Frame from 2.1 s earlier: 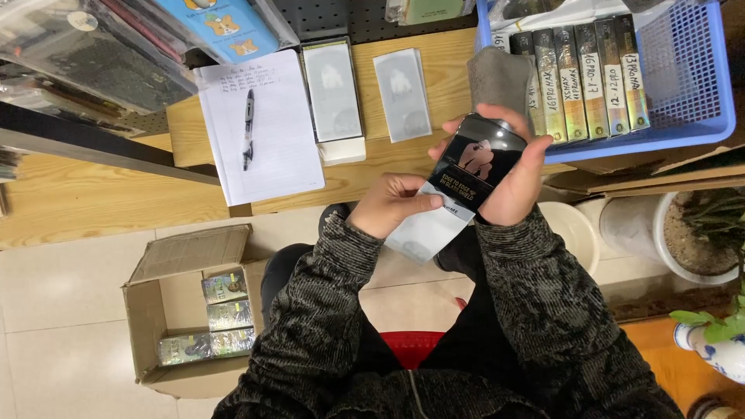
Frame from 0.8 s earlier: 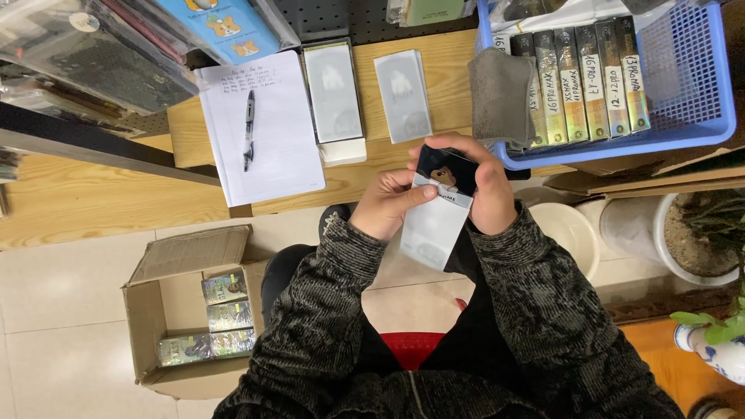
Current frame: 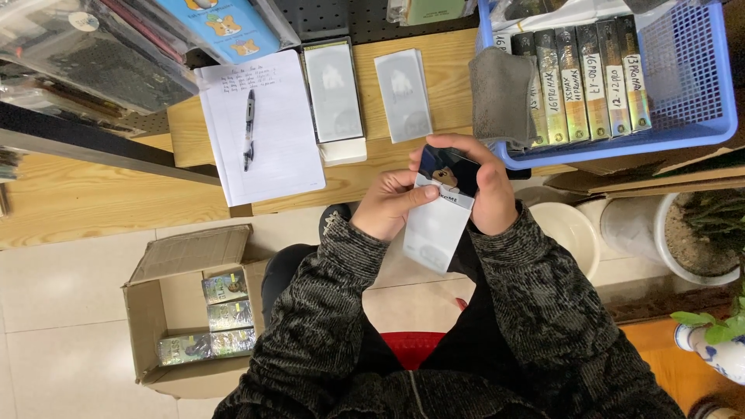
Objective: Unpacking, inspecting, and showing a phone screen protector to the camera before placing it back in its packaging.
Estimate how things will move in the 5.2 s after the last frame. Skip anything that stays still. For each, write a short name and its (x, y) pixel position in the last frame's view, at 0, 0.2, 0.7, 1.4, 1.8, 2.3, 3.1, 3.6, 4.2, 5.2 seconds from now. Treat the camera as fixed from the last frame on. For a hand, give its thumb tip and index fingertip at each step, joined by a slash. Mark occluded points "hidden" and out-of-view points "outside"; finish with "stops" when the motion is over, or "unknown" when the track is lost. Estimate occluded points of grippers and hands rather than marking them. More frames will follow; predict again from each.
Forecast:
white translucent protector sleeve: (436, 227) (437, 227) (429, 217) (406, 203) (411, 195) (399, 188) (396, 163) (427, 186) (421, 183) (373, 117)
left hand: (440, 191)/(444, 186) (440, 192)/(443, 187) (439, 185)/(437, 181) (413, 164)/(411, 162) (426, 177)/(418, 169) (406, 156)/(398, 154) (375, 143)/(384, 158) (431, 169)/(411, 184) (421, 159)/(407, 179) (366, 146)/(342, 104)
right hand: (490, 158)/(426, 136) (489, 158)/(425, 134) (483, 155)/(444, 137) (408, 179)/(404, 153) (425, 164)/(427, 142) (415, 170)/(415, 148) (378, 206)/(373, 217) (452, 133)/(444, 166) (452, 129)/(442, 159) (391, 154)/(392, 180)

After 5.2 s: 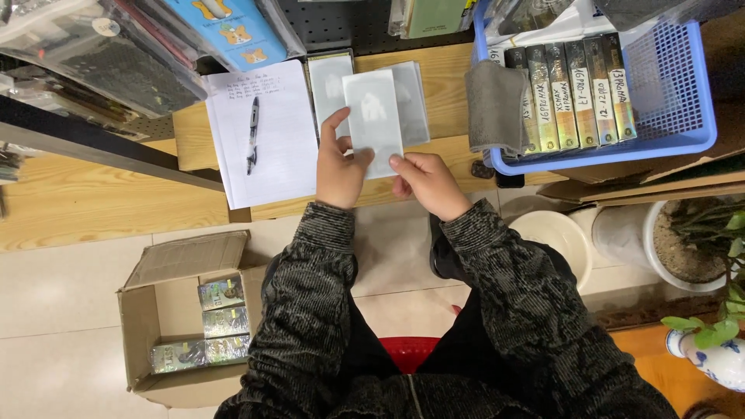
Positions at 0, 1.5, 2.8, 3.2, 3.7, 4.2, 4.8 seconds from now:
white translucent protector sleeve: (374, 123) (404, 107) stops
black glass screen protector: hidden hidden (359, 119) (396, 134) (463, 169) (518, 154) (411, 221)
white translucent protector sleeve: (327, 86) (334, 93) (372, 194) (407, 210) (474, 235) (460, 242) (422, 159)
left hand: (366, 151)/(344, 111) (349, 125)/(335, 108) (322, 162)/(405, 166) (354, 169)/(427, 178) (404, 192)/(481, 232) (428, 213)/(485, 228) (373, 186)/(441, 195)
right hand: (391, 159)/(391, 184) (416, 138)/(420, 150) (372, 204)/(374, 210) (451, 162)/(427, 147) (509, 161)/(453, 127) (596, 116)/(552, 85) (444, 172)/(410, 153)

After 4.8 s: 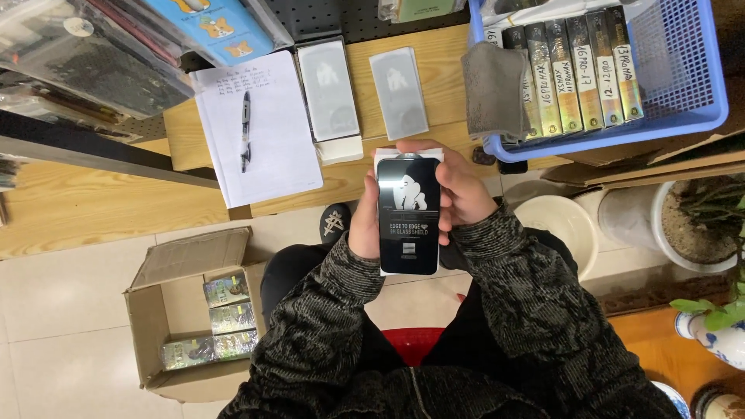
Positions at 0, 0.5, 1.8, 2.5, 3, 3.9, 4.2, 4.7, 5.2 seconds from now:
black glass screen protector: (409, 214) (391, 200) (348, 180) (386, 204) (368, 209) (369, 209) (371, 208) (375, 213) (393, 200)
white translucent protector sleeve: (407, 155) (371, 143) (339, 118) (387, 148) (388, 162) (391, 164) (390, 160) (394, 169) (372, 148)
left hand: (368, 180)/(438, 187) (350, 172)/(415, 170) (296, 141)/(370, 136) (346, 159)/(414, 180) (325, 169)/(397, 185) (324, 170)/(397, 183) (324, 169)/(399, 178) (331, 171)/(404, 180) (363, 168)/(415, 165)
right hand: (440, 163)/(406, 144) (420, 193)/(414, 127) (360, 272)/(331, 231) (428, 201)/(422, 134) (422, 208)/(414, 150) (422, 200)/(413, 147) (422, 201)/(416, 146) (422, 204)/(415, 149) (417, 198)/(410, 138)

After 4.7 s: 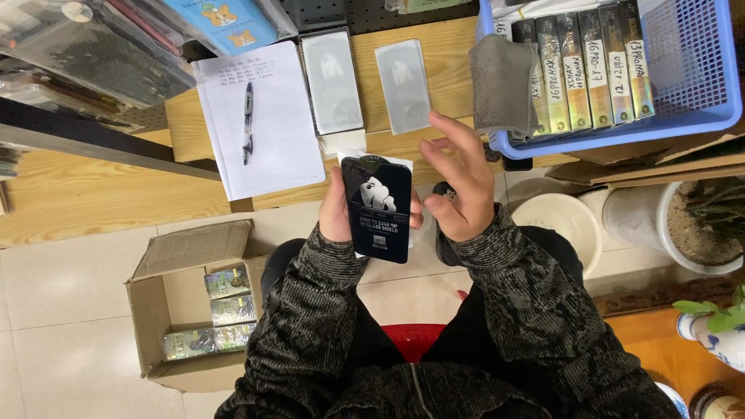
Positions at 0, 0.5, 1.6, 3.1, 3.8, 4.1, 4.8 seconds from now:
black glass screen protector: (378, 208) (396, 195) (346, 168) (346, 164) (400, 203) (396, 198) (398, 192)
white translucent protector sleeve: (398, 163) (376, 141) (335, 110) (359, 111) (371, 256) (379, 146) (370, 196)
left hand: (334, 164)/(408, 175) (366, 162)/(419, 160) (297, 137)/(373, 133) (299, 138)/(374, 141) (373, 144)/(425, 155) (367, 164)/(420, 172) (372, 156)/(408, 152)
right hand: (427, 200)/(420, 143) (421, 193)/(415, 131) (366, 282)/(331, 238) (359, 281)/(327, 238) (407, 206)/(387, 147) (415, 196)/(398, 136) (426, 196)/(424, 119)

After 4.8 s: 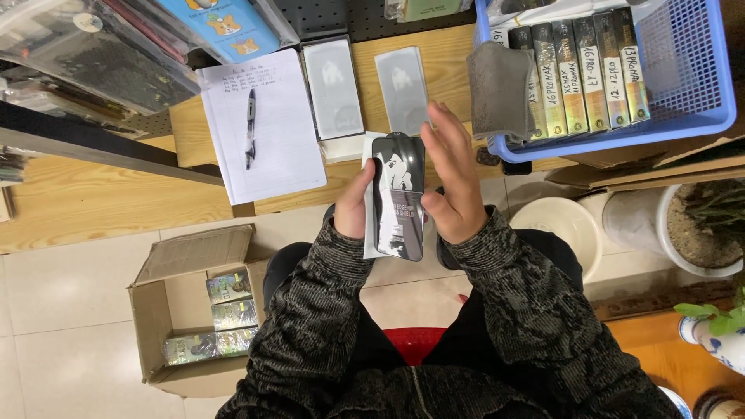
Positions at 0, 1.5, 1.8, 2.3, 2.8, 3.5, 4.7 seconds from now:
black glass screen protector: (398, 196) (332, 157) (338, 159) (325, 159) (331, 158) (371, 174) (432, 181)
white translucent protector sleeve: (370, 200) (351, 211) (348, 210) (345, 207) (344, 205) (356, 188) (385, 181)
left hand: (372, 161)/(408, 157) (283, 137)/(323, 109) (289, 140)/(305, 108) (276, 143)/(303, 110) (283, 145)/(300, 112) (353, 151)/(346, 113) (411, 185)/(371, 121)
right hand: (425, 199)/(423, 124) (384, 267)/(353, 217) (380, 254)/(353, 211) (396, 223)/(376, 173) (388, 240)/(365, 193) (397, 236)/(361, 201) (461, 141)/(440, 108)

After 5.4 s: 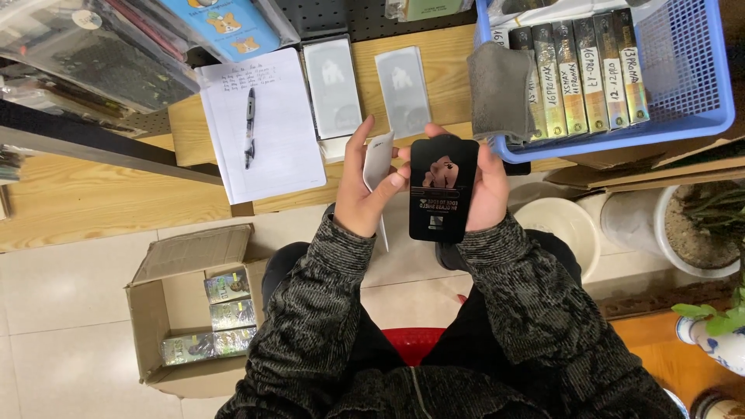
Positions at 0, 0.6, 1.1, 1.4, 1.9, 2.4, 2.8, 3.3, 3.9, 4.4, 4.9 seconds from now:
black glass screen protector: (441, 189) (439, 186) (434, 184) (433, 183) (434, 185) (434, 185) (433, 183) (451, 173) (446, 182) (456, 180) (445, 188)
white translucent protector sleeve: (378, 175) (378, 172) (377, 172) (376, 172) (376, 172) (377, 172) (377, 173) (386, 167) (395, 174) stops
left hand: (399, 176)/(365, 119) (400, 167)/(376, 122) (397, 163)/(374, 126) (396, 162)/(373, 127) (393, 160)/(372, 125) (393, 160)/(372, 124) (394, 162)/(375, 127) (381, 167)/(382, 165) (398, 174)/(396, 172) stops
right hand: (483, 141)/(419, 115) (480, 142)/(422, 118) (474, 133)/(423, 112) (474, 131)/(419, 108) (477, 139)/(413, 116) (477, 135)/(412, 111) (476, 129)/(413, 110) (498, 125)/(444, 107) (476, 157)/(449, 112) (492, 149)/(465, 103) (459, 160)/(447, 114)

